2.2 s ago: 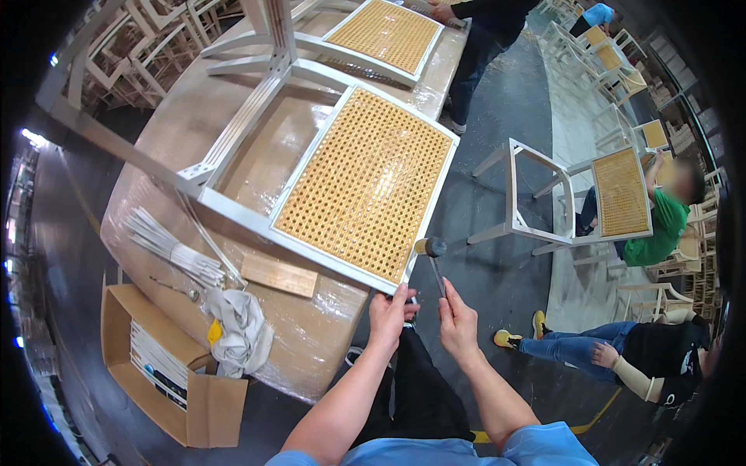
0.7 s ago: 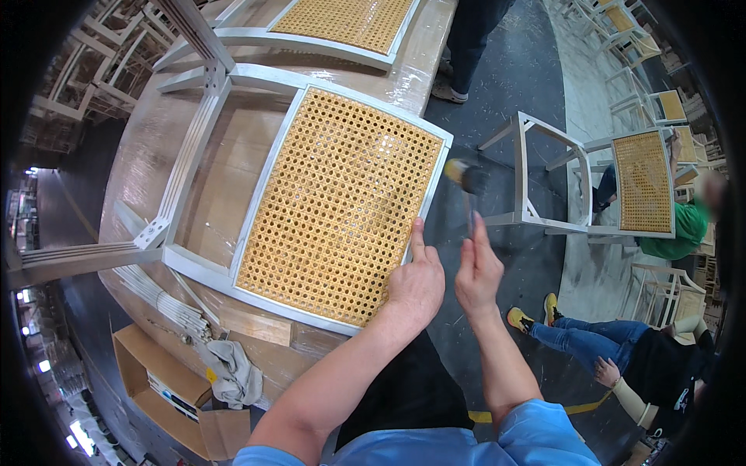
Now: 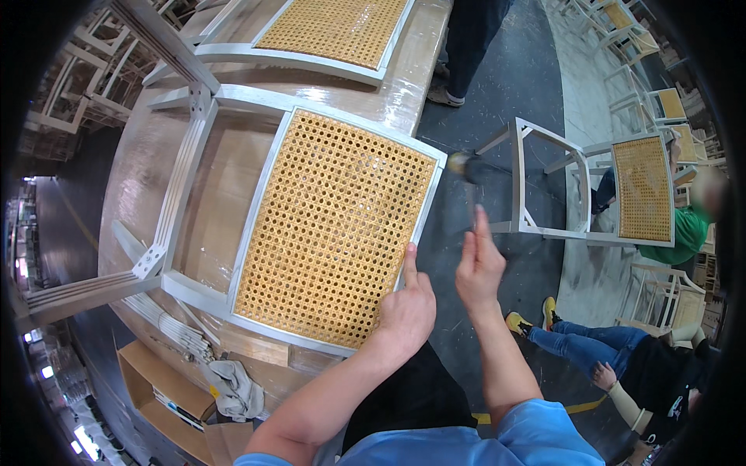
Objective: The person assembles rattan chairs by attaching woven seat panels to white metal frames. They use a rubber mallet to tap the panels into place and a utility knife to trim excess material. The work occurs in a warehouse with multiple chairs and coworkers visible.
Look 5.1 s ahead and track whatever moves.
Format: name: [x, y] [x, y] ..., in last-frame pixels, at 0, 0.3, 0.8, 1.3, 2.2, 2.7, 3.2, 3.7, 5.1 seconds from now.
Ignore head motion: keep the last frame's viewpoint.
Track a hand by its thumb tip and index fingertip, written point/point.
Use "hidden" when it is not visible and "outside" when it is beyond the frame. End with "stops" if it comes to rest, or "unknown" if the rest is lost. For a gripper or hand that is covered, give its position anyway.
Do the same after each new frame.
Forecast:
rubber mallet with black and yellow head: [474, 193] [461, 185] [486, 186] [373, 119] [328, 138] [306, 180] [297, 233] [284, 296] [354, 373]
left hand: [416, 299]/[406, 283] [418, 297]/[408, 282] [375, 246]/[370, 227] [272, 179]/[275, 187] [278, 176]/[279, 187] [211, 263]/[211, 248] [213, 261]/[214, 243] [194, 289]/[169, 282] [239, 354]/[225, 335]
right hand: [463, 231]/[469, 202] [467, 219]/[472, 193] [485, 220]/[488, 196] [398, 154]/[389, 128] [348, 165]/[332, 139] [335, 207]/[316, 181] [323, 254]/[305, 225] [312, 326]/[290, 302] [378, 387]/[361, 369]

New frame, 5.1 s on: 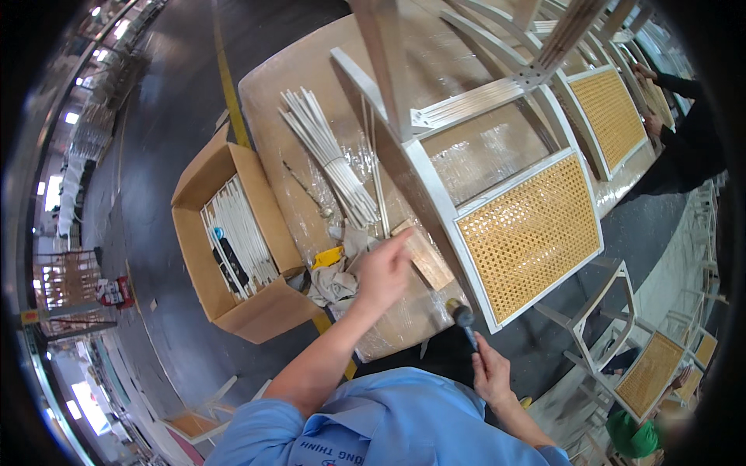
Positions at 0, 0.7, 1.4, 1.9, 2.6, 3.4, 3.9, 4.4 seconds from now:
rubber mallet with black and yellow head: [470, 333] [407, 284] [421, 282] stops
yellow utility knife: [328, 257] [327, 259] [417, 287] [455, 273] [454, 269] [454, 268] [456, 261] [458, 257]
left hand: [405, 251]/[405, 227] [335, 261]/[329, 249] [409, 315]/[403, 286] [436, 219]/[425, 213] [438, 213]/[431, 212] stops
right hand: [475, 354]/[476, 333] [422, 317]/[428, 290] [411, 295]/[409, 288] [450, 272]/[453, 276] [449, 267]/[452, 270] [449, 265]/[455, 269] [448, 265]/[460, 267] [450, 264]/[463, 265]

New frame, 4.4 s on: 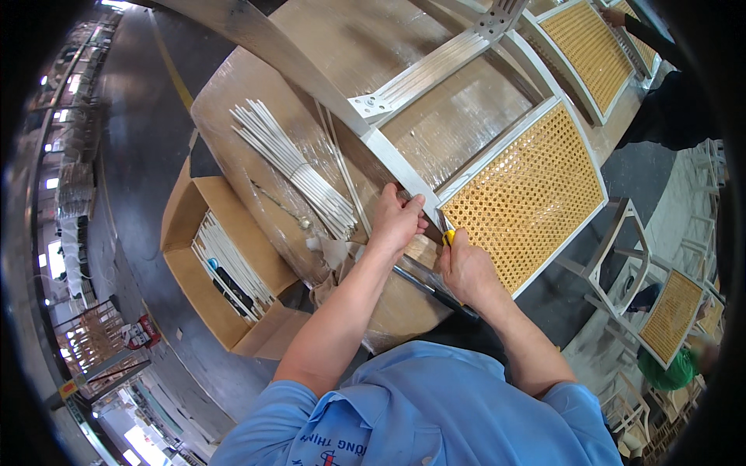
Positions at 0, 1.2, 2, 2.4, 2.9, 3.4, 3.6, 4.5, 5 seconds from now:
rubber mallet with black and yellow head: [417, 283] [417, 283] [417, 283] [416, 279] [414, 275] [493, 223] [495, 208] [493, 208] [502, 205]
yellow utility knife: [451, 239] [479, 275] [294, 235] [299, 211] stops
left hand: [422, 194]/[413, 194] [428, 210]/[404, 183] [347, 284]/[337, 273] [328, 301]/[325, 289] [352, 242]/[356, 229] [432, 196]/[422, 191] [436, 193]/[426, 192] stops
right hand: [443, 249]/[458, 246] [472, 280]/[480, 279] [301, 251]/[304, 226] [324, 225]/[323, 208] [444, 305]/[448, 291] [498, 266]/[494, 261] [502, 247]/[499, 240] [504, 240]/[504, 226] [504, 238]/[506, 222]

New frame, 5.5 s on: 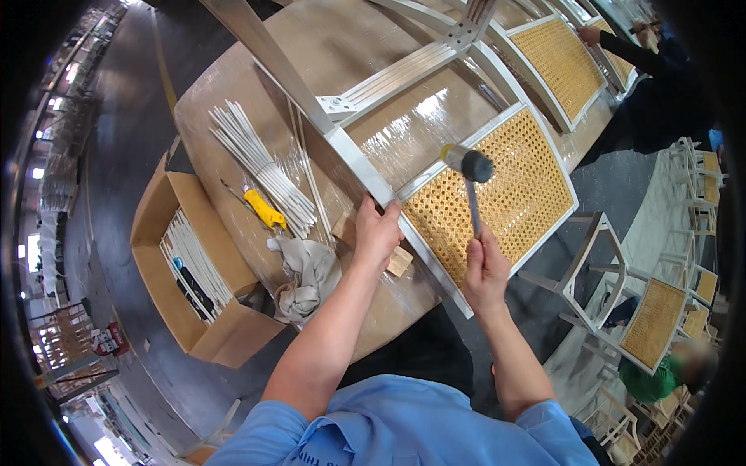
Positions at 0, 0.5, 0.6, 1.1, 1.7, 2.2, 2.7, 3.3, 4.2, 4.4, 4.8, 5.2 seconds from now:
rubber mallet with black and yellow head: [473, 202] [488, 192] [480, 192] [469, 201] [482, 195] [489, 197] [482, 183] [490, 176] [517, 218] [493, 207] [521, 206] [499, 189]
left hand: [396, 198]/[391, 196] [421, 179]/[413, 163] [420, 185]/[413, 176] [420, 192]/[414, 186] [425, 189]/[421, 185] [435, 185]/[435, 184] [431, 182]/[431, 179] [429, 183]/[428, 179] [458, 168]/[452, 167] [452, 176]/[448, 179] stops
right hand: [466, 238]/[468, 221] [489, 237]/[492, 216] [484, 237]/[487, 214] [474, 248]/[480, 221] [480, 238]/[487, 213] [480, 238]/[484, 215] [487, 228]/[492, 202] [492, 219]/[498, 195] [520, 244]/[523, 223] [501, 231]/[501, 211] [504, 220]/[507, 196] [504, 225]/[506, 199]

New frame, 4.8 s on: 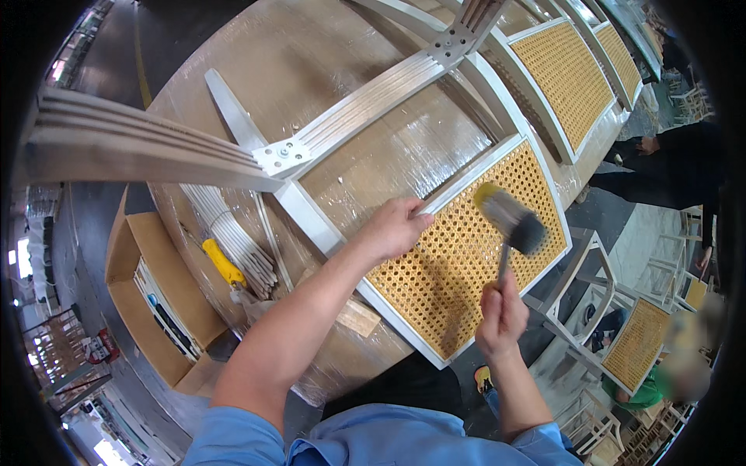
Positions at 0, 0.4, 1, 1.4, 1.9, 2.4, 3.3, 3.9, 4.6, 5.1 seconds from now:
rubber mallet with black and yellow head: [506, 253] [482, 232] [525, 231] [534, 202] [561, 196] [580, 213] [490, 377] [471, 364] [454, 370] [446, 380]
left hand: [427, 217]/[423, 218] [427, 216]/[422, 214] [456, 194]/[452, 190] [467, 191]/[462, 185] [466, 193]/[460, 185] [486, 167]/[474, 164] [415, 372]/[432, 357] [414, 371]/[421, 359] [432, 329]/[419, 335] [429, 323]/[419, 331]
right hand: [484, 280]/[490, 252] [484, 281]/[489, 253] [515, 275]/[525, 252] [528, 242]/[535, 216] [540, 229]/[548, 205] [568, 247]/[575, 224] [467, 408]/[478, 392] [451, 395]/[470, 378] [438, 401]/[453, 384] [435, 406]/[455, 394]

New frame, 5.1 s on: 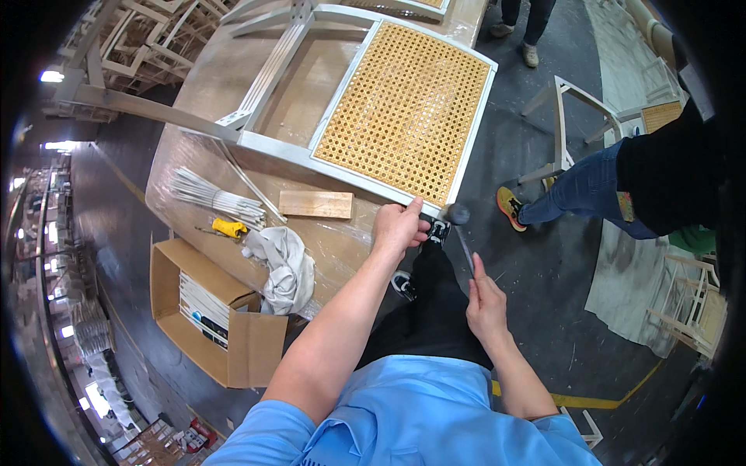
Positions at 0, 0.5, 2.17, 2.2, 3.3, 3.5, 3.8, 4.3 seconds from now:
rubber mallet with black and yellow head: [465, 242] [492, 226] [505, 230] [508, 229] [521, 194] [524, 196] [535, 205] [501, 213]
left hand: [417, 198]/[420, 217] [413, 199]/[415, 218] [425, 230]/[418, 233] [415, 233]/[409, 234] [388, 248]/[380, 244] [433, 222]/[420, 231] [435, 211]/[424, 220] [380, 263]/[368, 253]
right hand: [477, 283]/[483, 252] [492, 279]/[501, 247] [519, 271]/[519, 241] [521, 271]/[521, 241] [536, 239]/[534, 208] [539, 240]/[538, 209] [547, 248]/[547, 217] [526, 251]/[518, 219]

